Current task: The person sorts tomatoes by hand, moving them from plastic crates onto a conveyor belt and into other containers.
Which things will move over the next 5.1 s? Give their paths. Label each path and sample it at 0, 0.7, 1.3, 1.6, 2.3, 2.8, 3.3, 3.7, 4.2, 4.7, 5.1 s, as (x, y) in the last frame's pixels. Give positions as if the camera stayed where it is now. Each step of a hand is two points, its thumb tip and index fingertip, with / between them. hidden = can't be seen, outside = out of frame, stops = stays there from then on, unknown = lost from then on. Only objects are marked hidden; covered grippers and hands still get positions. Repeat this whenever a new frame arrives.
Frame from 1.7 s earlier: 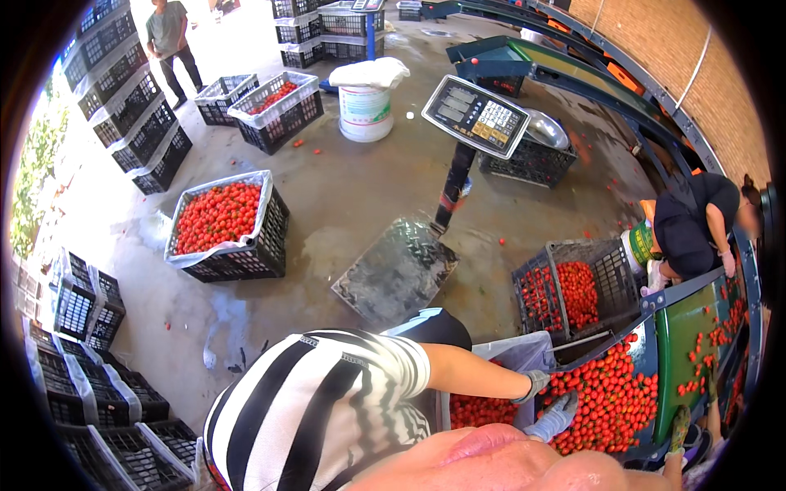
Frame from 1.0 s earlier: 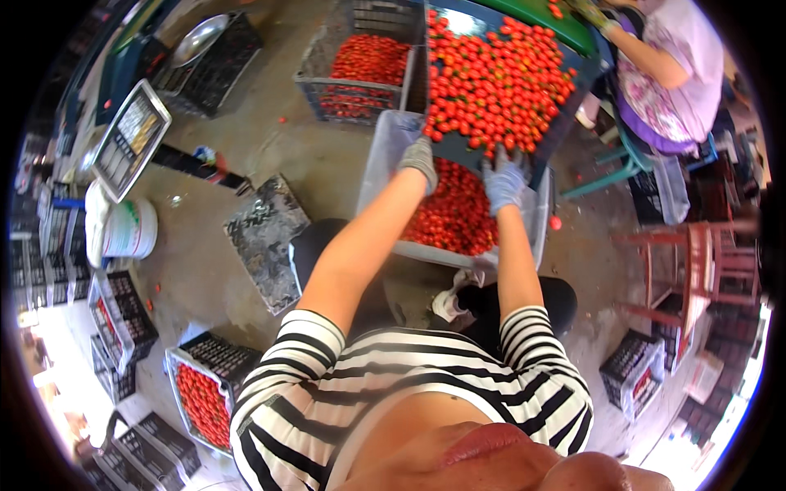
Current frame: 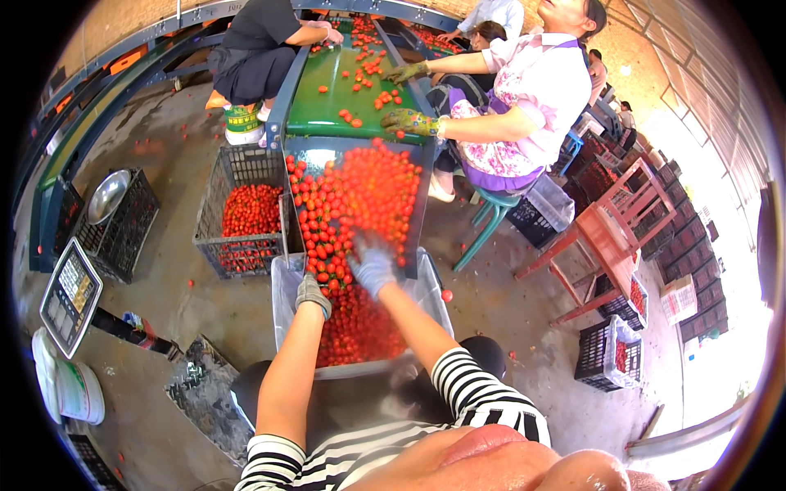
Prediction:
pile of cherry tomatoes: (356, 209) (352, 212) (359, 211) (357, 211) (357, 209) (356, 215) (346, 217) (360, 214) (359, 217) (338, 238) (364, 213)
right hand: (347, 261)/(354, 239) (355, 272)/(361, 254) (326, 276)/(325, 259) (356, 260)/(361, 242) (324, 277)/(323, 257) (384, 253)/(388, 239) (374, 236)/(379, 222) (377, 254)/(382, 237) (387, 278)/(383, 266) (320, 158)/(335, 134) (329, 274)/(327, 261)

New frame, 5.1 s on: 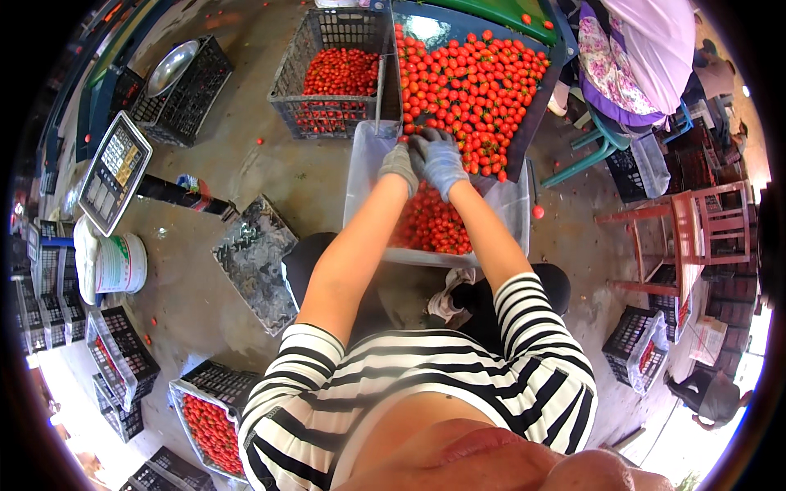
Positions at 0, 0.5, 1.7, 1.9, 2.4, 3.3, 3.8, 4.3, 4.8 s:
pile of cherry tomatoes: (469, 93) (466, 81) (486, 82) (486, 82) (461, 92) (466, 89) (467, 100) (464, 95) (461, 102)
red cherry tomato: hidden hidden (429, 43) outside hidden hidden hidden hidden hidden
left hand: (403, 142)/(414, 146) (396, 145)/(403, 149) (391, 145)/(398, 154) (393, 147)/(401, 155) (395, 141)/(402, 140) stops
right hand: (417, 149)/(417, 134) (453, 105)/(457, 98) (419, 47)/(431, 36) (394, 14)/outside (418, 154)/(416, 137) (403, 129)/(406, 107) (469, 138)/(482, 121) (423, 133)/(430, 108) (471, 129)/(488, 110)

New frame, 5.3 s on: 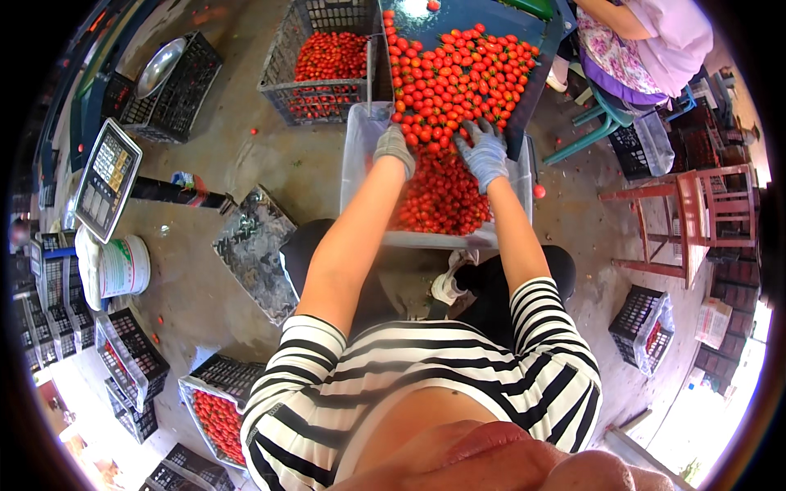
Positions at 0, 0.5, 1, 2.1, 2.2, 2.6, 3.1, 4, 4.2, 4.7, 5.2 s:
pile of cherry tomatoes: (454, 83) (448, 83) (459, 83) (468, 80) (444, 76) (455, 81) (470, 85) (460, 99) (451, 98) (436, 97) (468, 90)
right hand: (460, 135)/(473, 116) (451, 119)/(451, 106) (422, 117)/(427, 104) (405, 102)/(405, 85) (409, 114)/(409, 99) (455, 126)/(464, 108) (407, 100)/(412, 78) (485, 96)/(490, 86) (492, 84)/(499, 76) outside (389, 69)/(390, 48)

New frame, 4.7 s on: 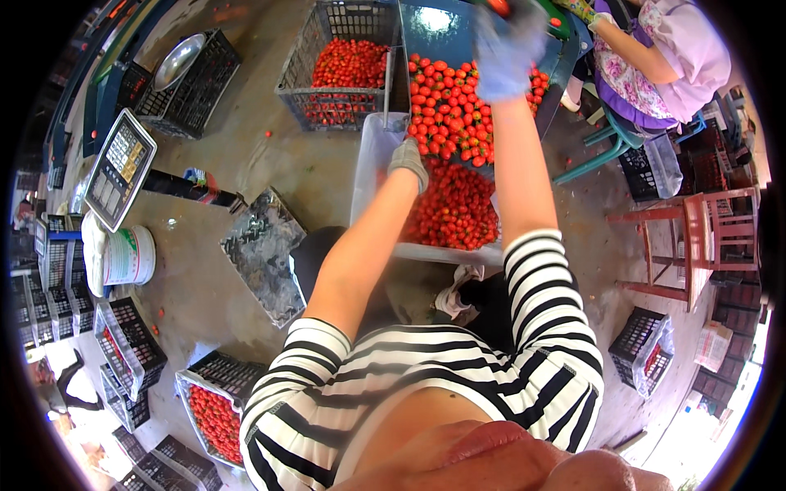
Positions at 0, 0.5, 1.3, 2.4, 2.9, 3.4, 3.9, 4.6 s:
pile of cherry tomatoes: (457, 110) (488, 106) (482, 115) (471, 124) (484, 130) (467, 135) (496, 122) (489, 128)
left hand: (409, 140)/(418, 146) (412, 137)/(423, 142) (421, 133)/(433, 135) (401, 142)/(401, 138) (415, 136)/(421, 142) stops
right hand: (478, 9)/(497, 4) (413, 79)/(415, 58) (490, 110)/(486, 101) (501, 57)/(512, 42) (517, 95)/(524, 86) (476, 24)/(495, 6) (457, 155)/(457, 145) (522, 68)/(533, 60)

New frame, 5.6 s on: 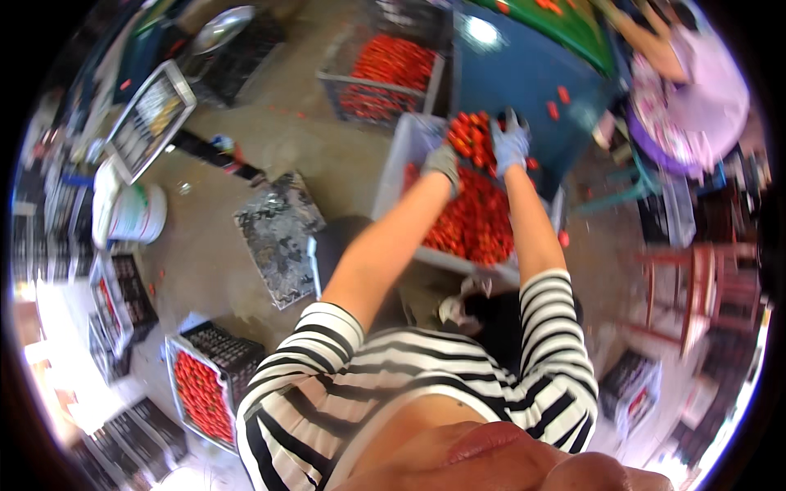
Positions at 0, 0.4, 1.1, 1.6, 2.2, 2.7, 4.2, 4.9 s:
pile of cherry tomatoes: (476, 145) (469, 219) (464, 214) (458, 221) (471, 215) (451, 212) (456, 212) (458, 219)
metal chute gate: hidden hidden (497, 156) (505, 154) (517, 152) (507, 149) stops
left hand: (457, 175)/(452, 164) (463, 173)/(455, 164) (460, 162)/(453, 157) (456, 152)/(456, 154) (471, 132)/(476, 136) (444, 111)/(461, 110) (362, 87)/(380, 81) (379, 97)/(389, 90)
right hand: (494, 123)/(512, 112) (468, 160)/(468, 143) (474, 129)/(490, 111) (456, 162)/(455, 148) (504, 231)/(503, 230) (469, 226)/(475, 225) (427, 239)/(420, 228) (477, 246)/(494, 230)

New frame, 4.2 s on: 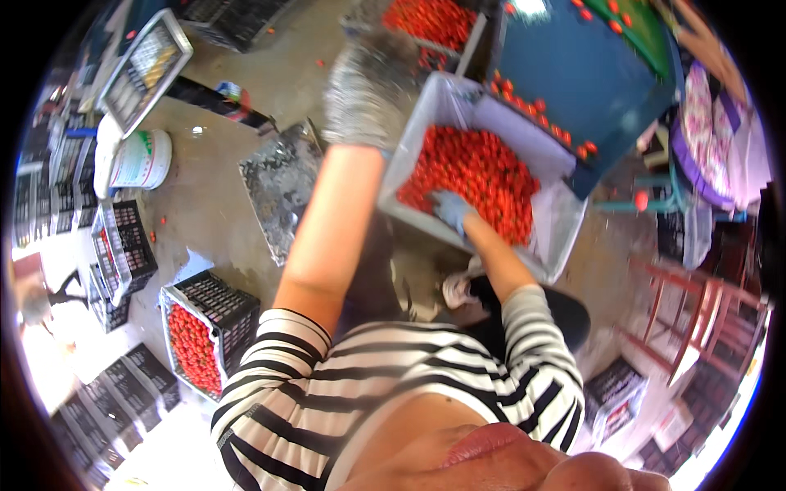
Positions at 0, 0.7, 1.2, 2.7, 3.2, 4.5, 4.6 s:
left hand: (365, 39)/(389, 32) (385, 51)/(399, 44) (393, 51)/(413, 44) (397, 49)/(421, 45) (393, 52)/(417, 46) (392, 57)/(414, 51) (388, 56)/(411, 50)
right hand: (437, 208)/(431, 194) (490, 219)/(510, 204) (411, 173)/(422, 153) (480, 221)/(482, 218) (474, 225)/(479, 221) (500, 175)/(497, 169) (501, 169)/(499, 162)

